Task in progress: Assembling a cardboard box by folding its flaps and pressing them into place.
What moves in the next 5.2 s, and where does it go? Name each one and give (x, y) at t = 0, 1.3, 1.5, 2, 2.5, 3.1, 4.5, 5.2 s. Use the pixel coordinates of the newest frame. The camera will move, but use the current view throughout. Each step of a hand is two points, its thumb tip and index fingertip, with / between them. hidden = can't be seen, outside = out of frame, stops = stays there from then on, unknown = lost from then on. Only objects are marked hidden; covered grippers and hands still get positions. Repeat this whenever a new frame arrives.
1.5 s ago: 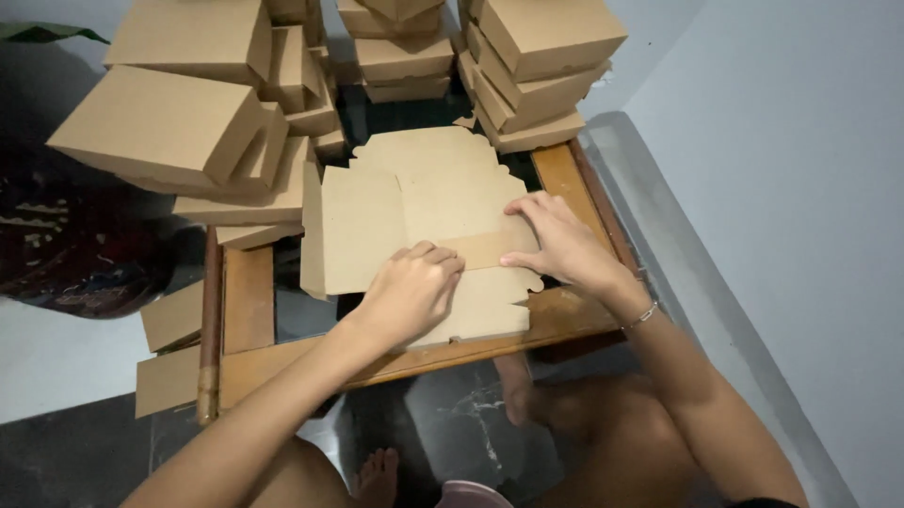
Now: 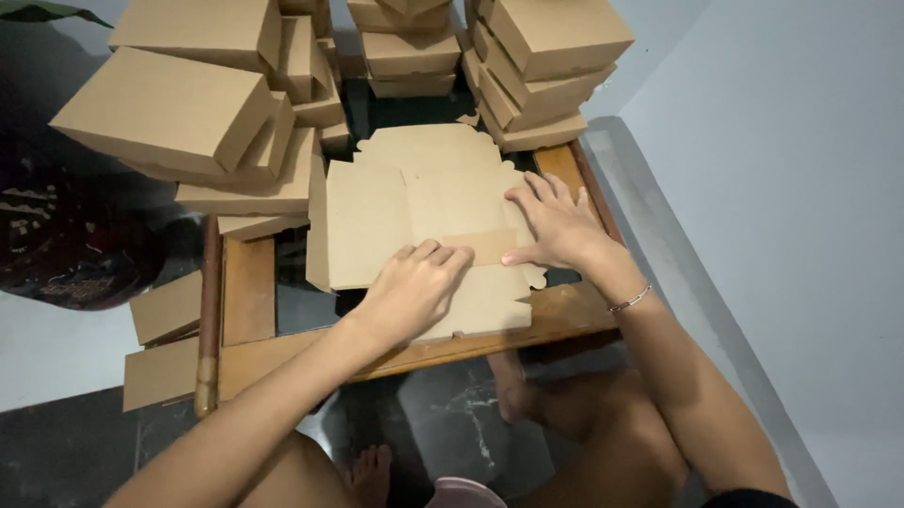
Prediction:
flat die-cut cardboard box blank: (428, 214) (426, 217) (431, 218) (457, 212) (424, 200) (391, 207) stops
left hand: (449, 270)/(465, 254) (446, 284)/(457, 240) (397, 252)/(370, 205) (336, 257)/(375, 205) (308, 185)/(295, 125) (462, 273)/(470, 229) (477, 290)/(472, 252) (474, 291)/(474, 247)
right hand: (505, 265)/(509, 198) (472, 275)/(473, 211) (509, 307)/(506, 221) (564, 304)/(537, 225) (500, 275)/(476, 235) (485, 285)/(477, 245) (495, 257)/(509, 231) (501, 263)/(516, 212)

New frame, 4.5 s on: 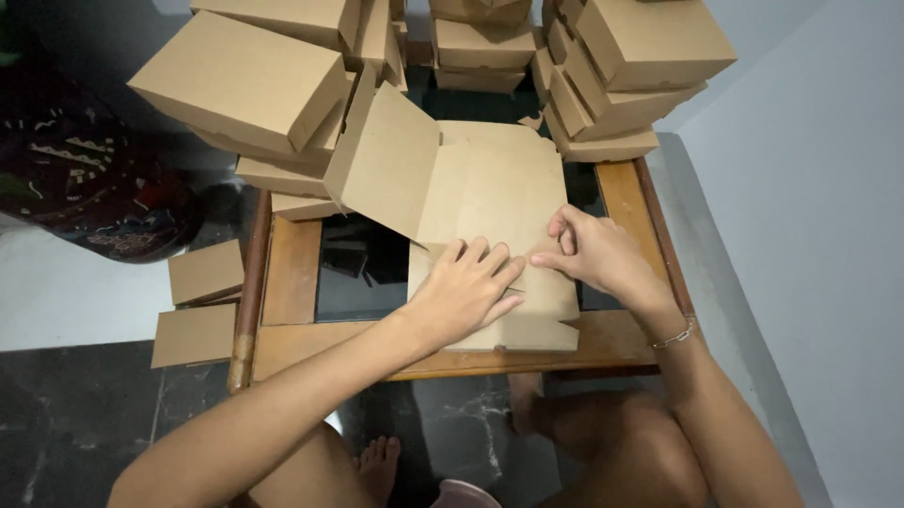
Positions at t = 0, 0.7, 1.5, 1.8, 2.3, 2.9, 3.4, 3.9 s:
right hand: (540, 265)/(557, 240) (545, 272)/(567, 221) (526, 258)/(553, 207) (525, 257)/(556, 211) (545, 261)/(566, 217) (544, 264)/(567, 216) (522, 255)/(568, 211) (543, 267)/(567, 221)

